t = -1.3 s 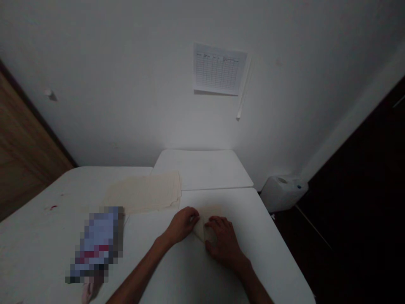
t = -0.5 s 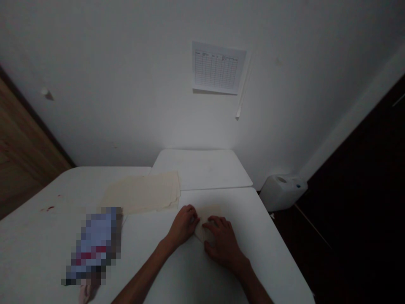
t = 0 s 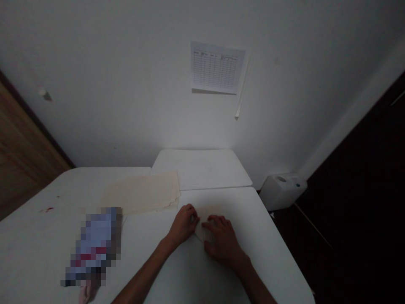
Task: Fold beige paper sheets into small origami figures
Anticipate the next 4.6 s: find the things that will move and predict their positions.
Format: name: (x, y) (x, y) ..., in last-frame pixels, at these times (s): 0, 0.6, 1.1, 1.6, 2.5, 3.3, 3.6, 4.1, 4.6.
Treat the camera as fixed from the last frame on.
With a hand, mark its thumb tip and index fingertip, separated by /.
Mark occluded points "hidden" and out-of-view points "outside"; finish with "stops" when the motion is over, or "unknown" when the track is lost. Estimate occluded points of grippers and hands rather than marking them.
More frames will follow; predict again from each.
right hand: (207, 245)/(203, 226) (207, 244)/(202, 224) (207, 244)/(202, 223) (207, 244)/(202, 224) (203, 238)/(202, 225) (205, 246)/(199, 221) stops

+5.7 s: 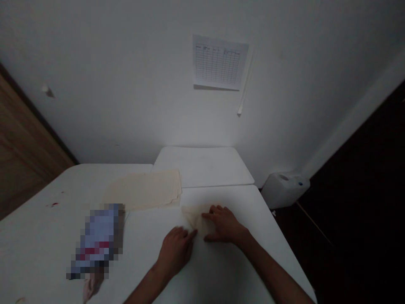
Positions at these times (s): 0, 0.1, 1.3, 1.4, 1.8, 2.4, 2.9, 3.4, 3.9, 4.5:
left hand: (188, 242)/(198, 233) (187, 240)/(196, 231) (189, 238)/(200, 228) (193, 235)/(200, 227) (200, 232)/(205, 218) (200, 233)/(204, 217) (203, 238)/(203, 216) (197, 228)/(200, 217) (196, 229)/(199, 218) (195, 215)/(194, 212)

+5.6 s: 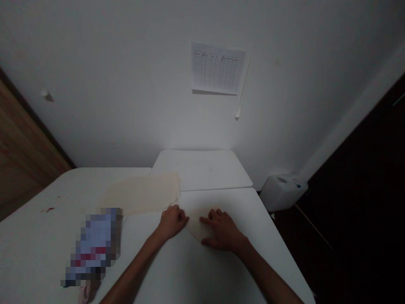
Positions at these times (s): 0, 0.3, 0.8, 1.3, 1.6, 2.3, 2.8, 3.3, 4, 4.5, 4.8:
left hand: (186, 217)/(182, 221) (184, 217)/(180, 221) (187, 230)/(195, 224) (187, 250)/(204, 233) (183, 254)/(200, 234) (177, 243)/(185, 226) (185, 257)/(202, 239) (173, 239)/(181, 222) (188, 255)/(205, 242) (179, 233)/(184, 221) (196, 239)/(200, 228)
right hand: (202, 246)/(200, 220) (202, 246)/(200, 220) (202, 246)/(200, 220) (202, 245)/(200, 219) (202, 246)/(200, 219) (203, 247)/(201, 219) (202, 245)/(200, 220) (203, 248)/(201, 219) (201, 245)/(200, 220) (203, 247)/(201, 220) (208, 234)/(206, 216)

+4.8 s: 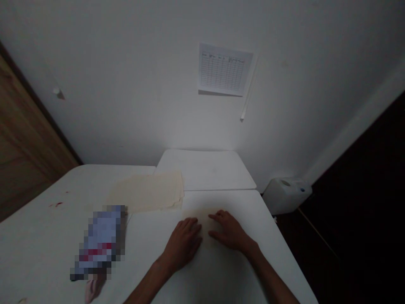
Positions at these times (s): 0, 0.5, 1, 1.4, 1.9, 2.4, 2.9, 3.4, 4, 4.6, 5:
left hand: (199, 238)/(203, 228) (204, 246)/(205, 220) (213, 249)/(208, 226) (215, 252)/(211, 240) (215, 242)/(212, 236) (210, 237)/(210, 237) (204, 244)/(205, 232) (199, 242)/(201, 228) (198, 238)/(203, 233) (203, 243)/(206, 242) (200, 245)/(205, 248)
right hand: (211, 234)/(210, 216) (223, 217)/(224, 205) (223, 217)/(226, 205) (226, 219)/(227, 210) (229, 221)/(228, 212) (229, 233)/(217, 229) (226, 238)/(219, 241) (223, 240)/(218, 243) (214, 229)/(213, 225) (215, 228)/(214, 224) (214, 225)/(212, 219)

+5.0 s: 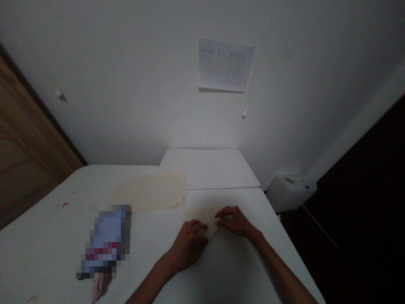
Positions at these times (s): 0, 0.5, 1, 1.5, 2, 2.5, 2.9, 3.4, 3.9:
left hand: (204, 244)/(208, 247) (202, 240)/(208, 241) (203, 237)/(206, 241) (206, 238)/(209, 239) (206, 240)/(209, 239) (205, 240)/(209, 236) stops
right hand: (217, 224)/(216, 218) (217, 223)/(215, 217) (212, 221)/(208, 212) (211, 221)/(207, 211) (213, 218)/(210, 207) (212, 218)/(209, 207) (212, 218)/(209, 207) (212, 218)/(209, 207) (218, 227)/(214, 226)

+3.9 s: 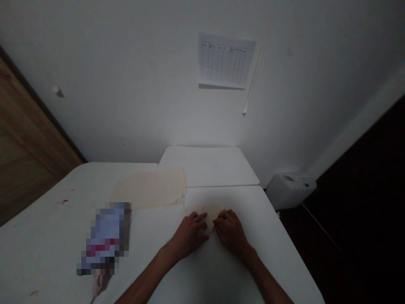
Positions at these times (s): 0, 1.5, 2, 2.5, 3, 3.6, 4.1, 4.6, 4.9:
left hand: (206, 238)/(208, 232) (204, 240)/(208, 232) (204, 239)/(207, 232) (204, 237)/(208, 231) (203, 238)/(209, 232) (204, 236)/(207, 232) (204, 237)/(211, 224) (203, 232)/(207, 230) (199, 235)/(201, 226)
right hand: (217, 224)/(213, 223) (219, 235)/(214, 231) (225, 223)/(221, 218) (226, 221)/(222, 215) (218, 232)/(211, 221) (229, 218)/(226, 211) (214, 237)/(206, 222) (220, 227)/(219, 212) (219, 225)/(219, 212)

